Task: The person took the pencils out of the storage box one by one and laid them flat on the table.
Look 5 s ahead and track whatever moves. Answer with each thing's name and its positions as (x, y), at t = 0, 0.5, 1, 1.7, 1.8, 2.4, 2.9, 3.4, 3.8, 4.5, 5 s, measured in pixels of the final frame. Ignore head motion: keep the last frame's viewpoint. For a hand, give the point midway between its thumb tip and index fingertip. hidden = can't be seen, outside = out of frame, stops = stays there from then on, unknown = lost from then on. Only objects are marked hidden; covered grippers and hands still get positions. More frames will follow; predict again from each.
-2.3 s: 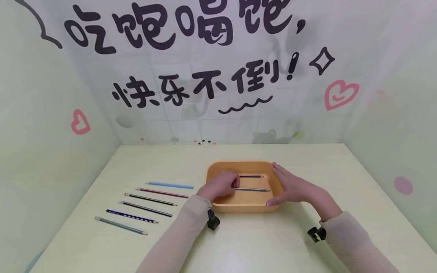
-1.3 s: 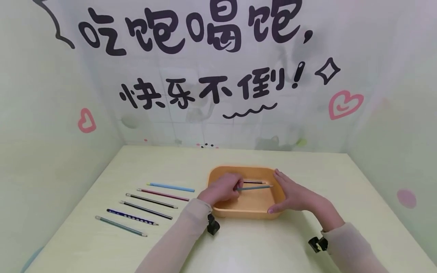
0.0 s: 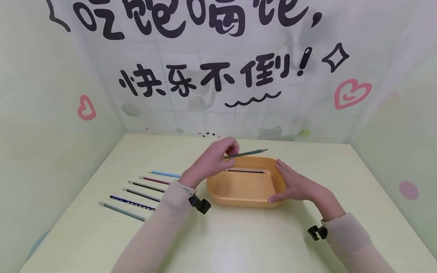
gray-green pencil: (245, 154) (212, 156) (181, 158) (141, 186) (138, 191) (126, 211) (123, 222) (125, 228) (124, 228) (118, 227) (118, 227)
left hand: (228, 157) (197, 157) (166, 159) (124, 186) (119, 192) (107, 212) (105, 223) (105, 224) (105, 224) (111, 215) (120, 203)

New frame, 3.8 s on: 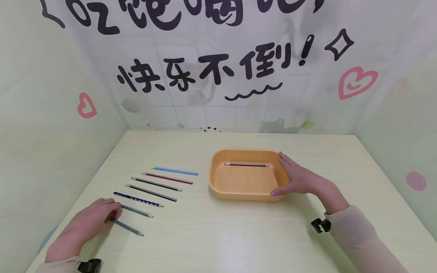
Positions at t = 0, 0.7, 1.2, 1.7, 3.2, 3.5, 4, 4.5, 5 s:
gray-green pencil: (124, 225) (114, 223) stops
dark red-and-black striped pencil: (247, 165) (247, 165) (247, 165) (247, 165) (247, 165) (247, 165) (247, 165) (248, 166) (250, 181)
left hand: (108, 220) (113, 212) (122, 200) (133, 187) (206, 164) (221, 164) (233, 167) (237, 171) (231, 178)

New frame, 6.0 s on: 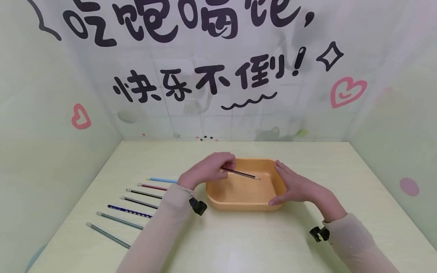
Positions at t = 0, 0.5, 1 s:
dark red-and-black striped pencil: (240, 174) (200, 155) (182, 164)
left hand: (222, 171) (184, 157) (166, 166)

